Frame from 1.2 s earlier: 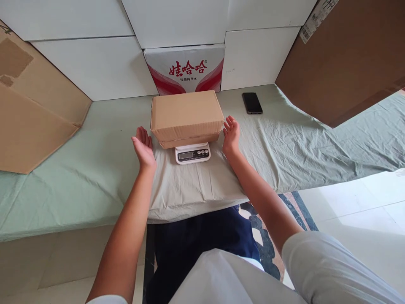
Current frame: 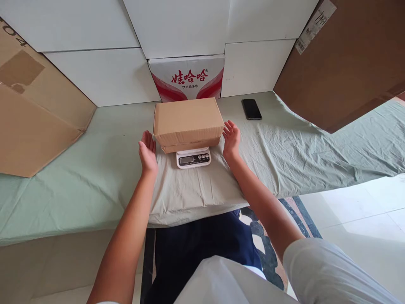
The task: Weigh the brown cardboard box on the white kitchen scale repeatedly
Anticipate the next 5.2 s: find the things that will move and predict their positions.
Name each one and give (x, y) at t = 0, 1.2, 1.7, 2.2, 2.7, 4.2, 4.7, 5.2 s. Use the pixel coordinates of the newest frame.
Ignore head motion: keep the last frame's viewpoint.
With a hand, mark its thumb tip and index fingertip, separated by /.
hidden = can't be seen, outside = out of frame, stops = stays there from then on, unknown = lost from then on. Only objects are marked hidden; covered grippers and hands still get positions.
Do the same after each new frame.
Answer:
small brown cardboard box: (189, 124) (189, 124) (188, 125) (187, 114) (185, 99) (186, 106) (186, 106) (182, 99)
left hand: (137, 142)/(147, 129) (152, 145)/(162, 132) (152, 148)/(163, 133) (144, 133)/(160, 122) (153, 109)/(164, 107) (141, 116)/(147, 110) (156, 111)/(164, 109) (152, 109)/(158, 104)
right hand: (235, 126)/(228, 122) (227, 128)/(222, 120) (224, 130)/(219, 119) (217, 123)/(216, 107) (208, 106)/(210, 92) (223, 103)/(220, 101) (206, 108)/(203, 102) (203, 104)/(204, 94)

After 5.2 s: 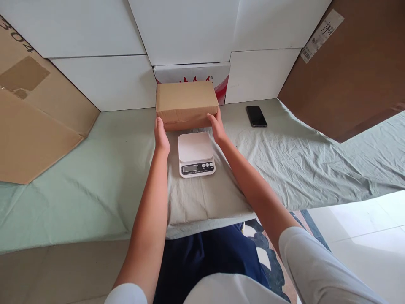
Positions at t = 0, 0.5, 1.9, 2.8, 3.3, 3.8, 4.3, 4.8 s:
small brown cardboard box: (187, 106) (193, 132) stops
left hand: (156, 116)/(162, 110) (155, 159)/(168, 141) (155, 157)/(169, 141) (155, 157)/(171, 141) (153, 158)/(161, 138) (146, 160)/(152, 142) (150, 159)/(155, 142) (152, 158)/(159, 142)
right hand: (208, 111)/(209, 101) (221, 148)/(222, 128) (218, 147)/(221, 127) (218, 147)/(222, 127) (227, 141)/(230, 124) (248, 131)/(246, 121) (236, 130)/(237, 123) (234, 130)/(234, 124)

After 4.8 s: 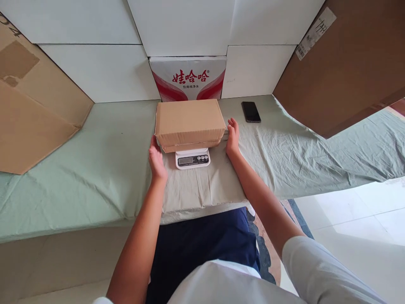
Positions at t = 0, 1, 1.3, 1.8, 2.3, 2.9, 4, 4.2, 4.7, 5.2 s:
small brown cardboard box: (190, 125) (190, 125) (190, 125) (190, 125) (190, 125) (190, 125) (190, 125) (190, 125) (186, 106) (185, 105)
left hand: (149, 149)/(156, 134) (147, 150)/(157, 134) (150, 147)/(156, 134) (149, 148)/(155, 133) (149, 148)/(154, 133) (149, 147)/(155, 133) (152, 151)/(159, 132) (154, 150)/(162, 133) (141, 131)/(156, 119) (153, 112)/(163, 108)
right hand: (229, 124)/(230, 119) (226, 126)/(225, 122) (226, 126)/(224, 123) (225, 126)/(223, 123) (224, 127)/(222, 123) (224, 128)/(221, 124) (226, 130)/(219, 117) (222, 133)/(216, 119) (219, 118)/(215, 100) (203, 107)/(205, 95)

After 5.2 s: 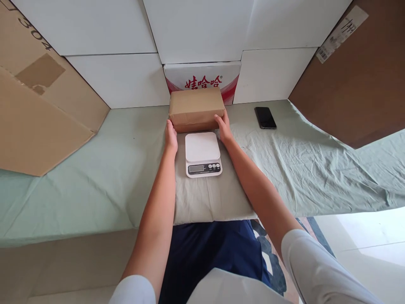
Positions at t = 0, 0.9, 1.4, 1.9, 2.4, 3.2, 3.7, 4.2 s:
small brown cardboard box: (196, 111) (198, 112) (198, 112) (198, 112) (197, 111) (202, 127) (202, 132) (202, 132)
left hand: (164, 118)/(173, 114) (137, 119)/(146, 111) (161, 118)/(170, 114) (169, 117)/(178, 115) (169, 118)/(176, 114) (167, 157)/(173, 138) (167, 157)/(173, 141) (168, 157)/(173, 141)
right hand: (215, 114)/(217, 101) (236, 112)/(236, 107) (224, 114)/(221, 108) unknown

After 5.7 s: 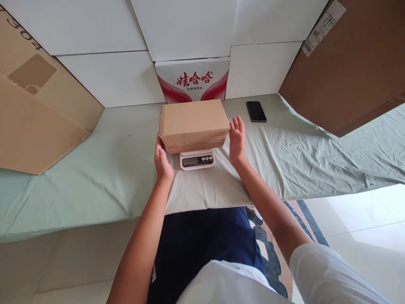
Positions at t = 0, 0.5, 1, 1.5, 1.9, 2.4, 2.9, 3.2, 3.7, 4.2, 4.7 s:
small brown cardboard box: (194, 126) (194, 126) (194, 126) (194, 126) (194, 126) (195, 126) (190, 100) (193, 100) (192, 108) stops
left hand: (158, 148)/(159, 133) (144, 148)/(154, 132) (139, 148)/(153, 131) (143, 145)/(153, 131) (143, 146)/(151, 130) (157, 148)/(164, 129) (152, 113)/(164, 106) (160, 108)/(170, 105) (161, 111)/(170, 110) (125, 119)/(141, 112) (155, 113)/(164, 110)
right hand: (235, 129)/(236, 115) (236, 128)/(231, 122) (241, 128)/(233, 123) (240, 127)/(231, 124) (249, 125)/(238, 121) (228, 132)/(227, 117) (221, 110)/(222, 94) (212, 102)/(215, 90) (210, 110)/(211, 101) (242, 104)/(243, 98) (222, 106)/(214, 106)

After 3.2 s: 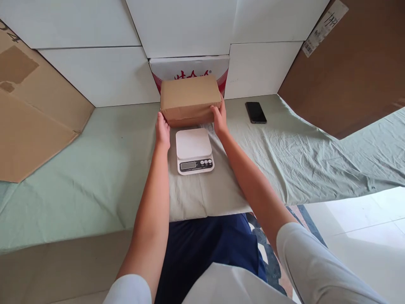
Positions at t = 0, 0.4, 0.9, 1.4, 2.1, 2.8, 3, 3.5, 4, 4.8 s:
small brown cardboard box: (190, 101) (190, 109) (190, 109) (190, 109) (189, 108) (188, 125) (188, 125) (190, 128) stops
left hand: (155, 109)/(166, 105) (156, 112)/(166, 110) (117, 120)/(135, 112) (149, 113)/(160, 111) (162, 115)/(168, 113) (157, 151)/(159, 135) (157, 155)/(161, 138) (160, 156)/(164, 139) (160, 156)/(165, 140) (158, 157)/(159, 137)
right hand: (211, 103)/(214, 90) (208, 111)/(209, 101) (242, 105)/(242, 99) (221, 107)/(212, 106) (214, 108)/(209, 103) (216, 139)/(217, 119) (216, 140)/(216, 123) (218, 140)/(217, 123) (219, 140)/(218, 124) (228, 136)/(229, 119)

